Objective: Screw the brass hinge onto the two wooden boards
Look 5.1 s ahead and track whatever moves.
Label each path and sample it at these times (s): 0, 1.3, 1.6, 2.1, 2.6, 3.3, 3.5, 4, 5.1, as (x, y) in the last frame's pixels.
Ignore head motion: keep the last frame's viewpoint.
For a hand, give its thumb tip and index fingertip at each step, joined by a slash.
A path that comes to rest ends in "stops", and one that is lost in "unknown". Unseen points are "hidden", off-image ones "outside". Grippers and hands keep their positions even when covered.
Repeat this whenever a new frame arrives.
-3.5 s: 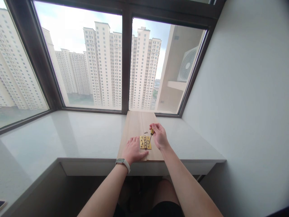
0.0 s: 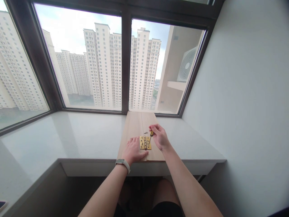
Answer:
right hand: (152, 126)/(152, 127) (153, 126)/(153, 126) (150, 127)/(150, 127) (150, 130)/(149, 130) (150, 129)/(150, 131) (149, 130)/(149, 131) (150, 130)/(149, 133) (150, 131)/(149, 131) (149, 130)/(148, 128)

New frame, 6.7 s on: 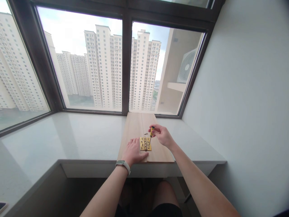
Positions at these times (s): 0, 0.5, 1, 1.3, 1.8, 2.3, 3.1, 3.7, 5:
yellow and black screwdriver: (151, 134) (151, 134) (151, 135) (151, 135) (151, 135) (151, 135) (150, 135) (151, 136) (155, 129)
right hand: (151, 130)/(150, 128) (150, 131)/(148, 126) (151, 130)/(150, 128) (150, 131)/(149, 129) (152, 130)/(150, 128) (152, 131)/(150, 128) (150, 133)/(149, 131) (151, 132)/(149, 130) (158, 127)/(159, 127)

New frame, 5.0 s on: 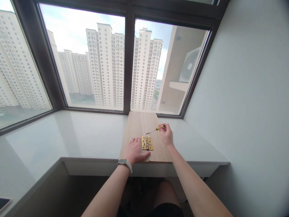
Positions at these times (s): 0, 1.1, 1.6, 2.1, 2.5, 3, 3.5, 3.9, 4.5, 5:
yellow and black screwdriver: (158, 129) (154, 127) (152, 129) (152, 127) stops
right hand: (161, 126)/(161, 126) (158, 124)/(158, 123) (155, 127)/(155, 126) (154, 123)/(156, 122) (156, 122)/(157, 120) stops

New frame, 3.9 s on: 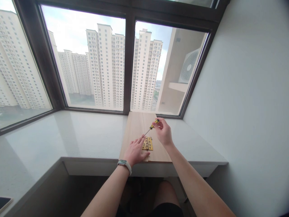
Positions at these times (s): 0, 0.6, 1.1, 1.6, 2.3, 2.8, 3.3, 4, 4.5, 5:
yellow and black screwdriver: (152, 127) (152, 127) (152, 127) (151, 129) (148, 132) (147, 132) (146, 133) stops
small metal screw: (144, 136) (144, 137) (145, 137) (146, 140) (145, 143) (145, 143) stops
left hand: (149, 153)/(147, 136) (149, 153)/(147, 136) (149, 153)/(147, 137) (148, 153)/(149, 146) (146, 152)/(148, 148) (146, 152)/(147, 149) (144, 151)/(145, 149) (143, 146)/(144, 146) stops
right hand: (154, 123)/(155, 120) (154, 122)/(156, 120) (153, 122)/(156, 120) (151, 124)/(152, 122) (148, 126)/(149, 124) (147, 126)/(148, 124) (144, 129)/(144, 126) (143, 131)/(142, 125) (143, 128)/(144, 127) (144, 128)/(143, 127)

